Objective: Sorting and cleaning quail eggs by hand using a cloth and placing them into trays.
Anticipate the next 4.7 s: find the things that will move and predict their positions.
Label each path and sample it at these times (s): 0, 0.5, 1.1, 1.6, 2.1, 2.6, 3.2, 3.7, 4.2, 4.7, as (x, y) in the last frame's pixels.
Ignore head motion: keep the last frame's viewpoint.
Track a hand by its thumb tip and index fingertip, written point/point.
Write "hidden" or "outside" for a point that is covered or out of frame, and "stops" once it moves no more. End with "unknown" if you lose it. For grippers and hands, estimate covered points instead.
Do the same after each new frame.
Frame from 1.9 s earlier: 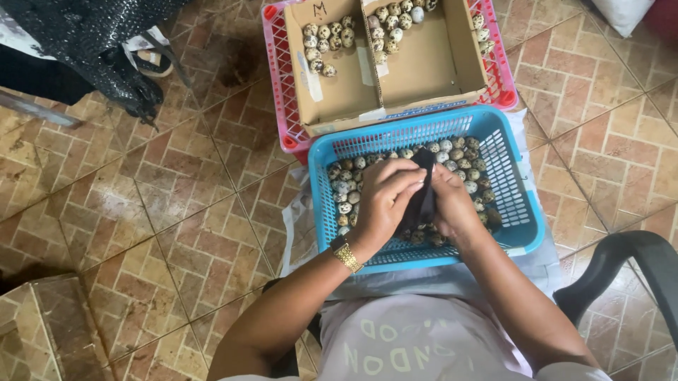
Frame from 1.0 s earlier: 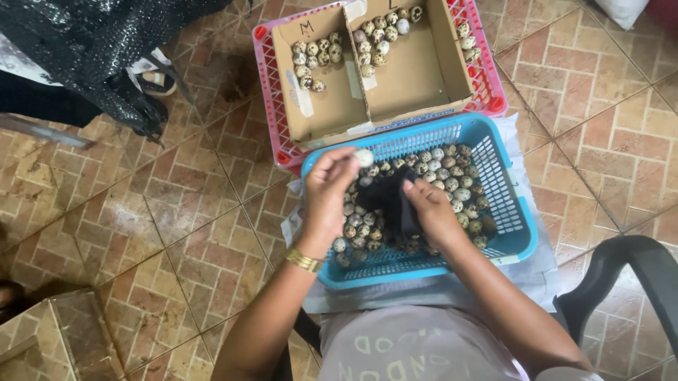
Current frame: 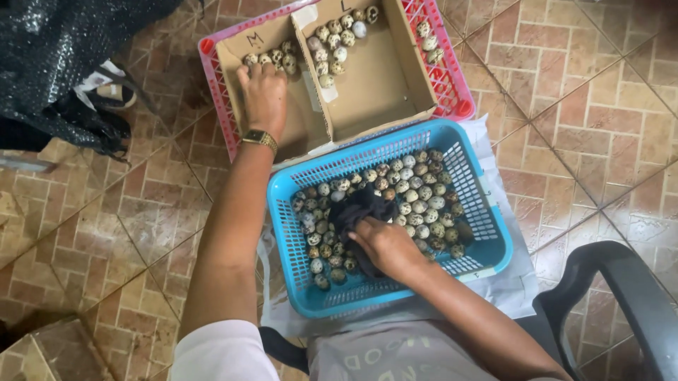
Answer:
black cloth: (358, 217) (397, 193) (423, 186) (409, 201) (415, 210) (418, 223) stops
pale white quail egg: (298, 96) (318, 95) stops
grayish speckled quail egg: hidden hidden (353, 196) (386, 186) (392, 195) (397, 199) (403, 205) stops
left hand: (277, 79)/(283, 82) (331, 118)/(332, 113) (355, 201)/(356, 189) (384, 190)/(381, 171) (395, 201)/(390, 180) (416, 220)/(417, 211) (408, 210)/(404, 199) (409, 212)/(405, 200) (406, 210)/(399, 199) (407, 216)/(404, 199)
right hand: (351, 237)/(367, 240) (439, 180)/(419, 176) (466, 161)/(437, 152) (428, 193)/(414, 173) (427, 194)/(416, 185) (409, 197)/(407, 194) (402, 193)/(407, 197) (405, 194)/(407, 195) (405, 193)/(405, 188) (407, 196)/(403, 206)

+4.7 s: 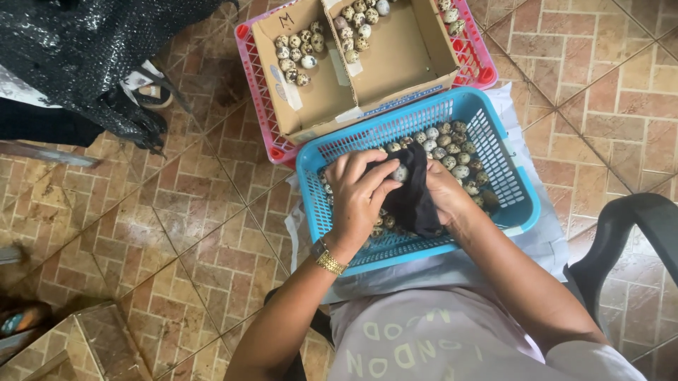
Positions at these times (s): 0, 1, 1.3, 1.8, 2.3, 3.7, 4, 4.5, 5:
right hand: (404, 165)/(401, 175) (399, 162)/(396, 164) (395, 165)/(393, 167) (401, 164)/(394, 162) (403, 164)/(393, 166) (403, 164)/(394, 163) (400, 166)/(394, 165) (397, 166)/(392, 171) (400, 174)/(393, 175)

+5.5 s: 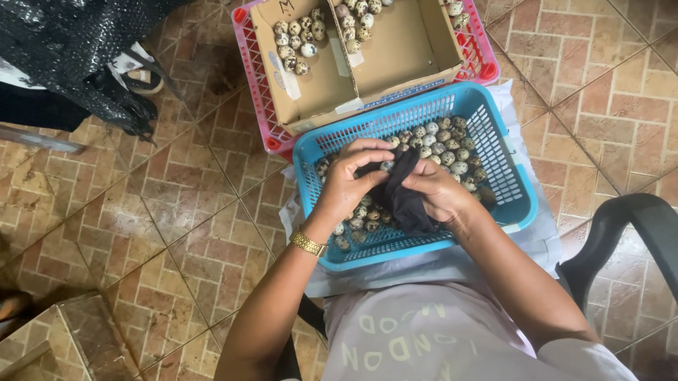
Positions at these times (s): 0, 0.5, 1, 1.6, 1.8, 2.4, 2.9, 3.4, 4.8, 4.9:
left hand: (392, 175)/(395, 157) (392, 174)/(391, 159) (396, 173)/(390, 164) (393, 173)/(393, 155) (397, 179)/(392, 161) (401, 180)/(393, 166) (402, 185)/(393, 166) (403, 182)/(394, 170) (399, 174)/(403, 147) (400, 176)/(404, 150)
right hand: (395, 177)/(390, 176) (393, 176)/(397, 180) (394, 168)/(390, 175) (403, 160)/(395, 170) (398, 169)/(394, 174) (396, 168)/(397, 177) (405, 158)/(398, 172) (401, 163)/(397, 173) (408, 158)/(402, 162) (409, 157)/(401, 162)

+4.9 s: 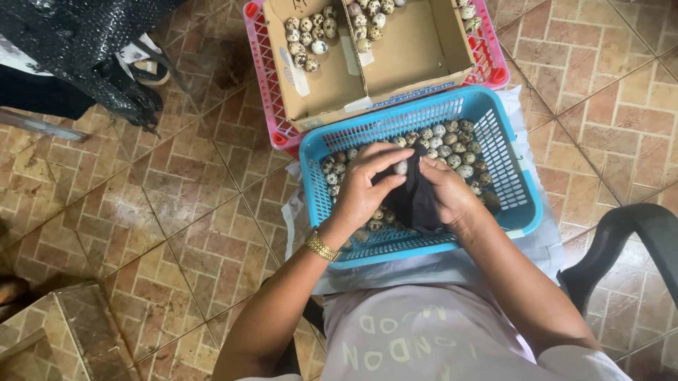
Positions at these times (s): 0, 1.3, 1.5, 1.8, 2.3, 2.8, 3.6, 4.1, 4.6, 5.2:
left hand: (407, 176)/(412, 150) (405, 171)/(400, 157) (403, 172)/(405, 151) (398, 168)/(396, 150) (399, 173)/(397, 162) (403, 172)/(396, 167) (405, 172)/(408, 153) (399, 177)/(398, 169) (403, 179)/(406, 152) (401, 177)/(395, 162)
right hand: (415, 159)/(406, 163) (408, 168)/(399, 174) (412, 158)/(397, 166) (406, 159)/(393, 169) (411, 158)/(395, 169) (402, 161)/(390, 173) (415, 162)/(403, 167) (393, 172)/(400, 181) (409, 160)/(394, 169) (399, 161)/(393, 173)

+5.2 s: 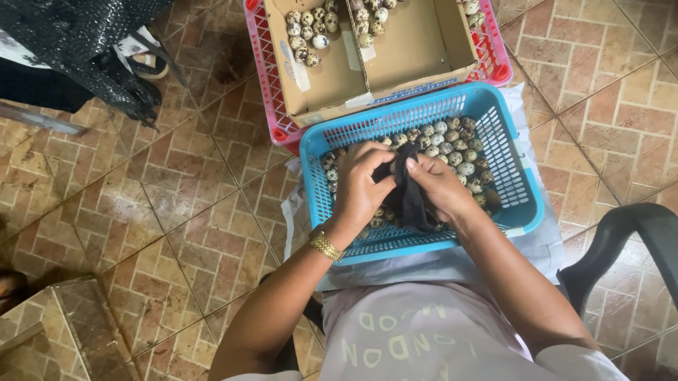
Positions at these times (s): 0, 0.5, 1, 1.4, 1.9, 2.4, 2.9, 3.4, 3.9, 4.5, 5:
right hand: (401, 159)/(395, 171) (400, 160)/(398, 172) (412, 155)/(402, 164) (412, 154)/(401, 161) (411, 155)/(400, 164) (401, 160)/(394, 164) (412, 150)/(396, 164) (402, 161)/(394, 166) (402, 163)/(397, 169) (412, 165)/(402, 167) (408, 163)/(397, 164)

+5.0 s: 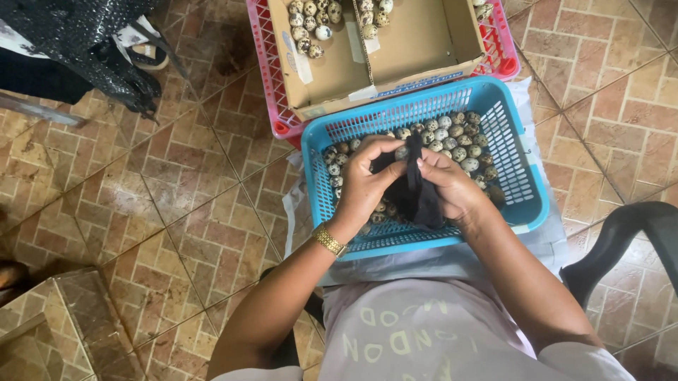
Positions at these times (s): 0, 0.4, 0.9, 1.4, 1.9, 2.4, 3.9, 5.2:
left hand: (410, 161)/(403, 145) (418, 169)/(412, 148) (420, 176)/(415, 159) (417, 169)/(410, 152) (413, 164)/(400, 152) (408, 167)/(407, 151) (408, 161)/(393, 166) (408, 169)/(403, 156)
right hand: (412, 159)/(400, 159) (423, 148)/(407, 159) (422, 149)/(407, 163) (420, 151)/(405, 162) (415, 155)/(405, 164) (419, 146)/(408, 155) (401, 148)/(403, 164) (419, 151)/(407, 156)

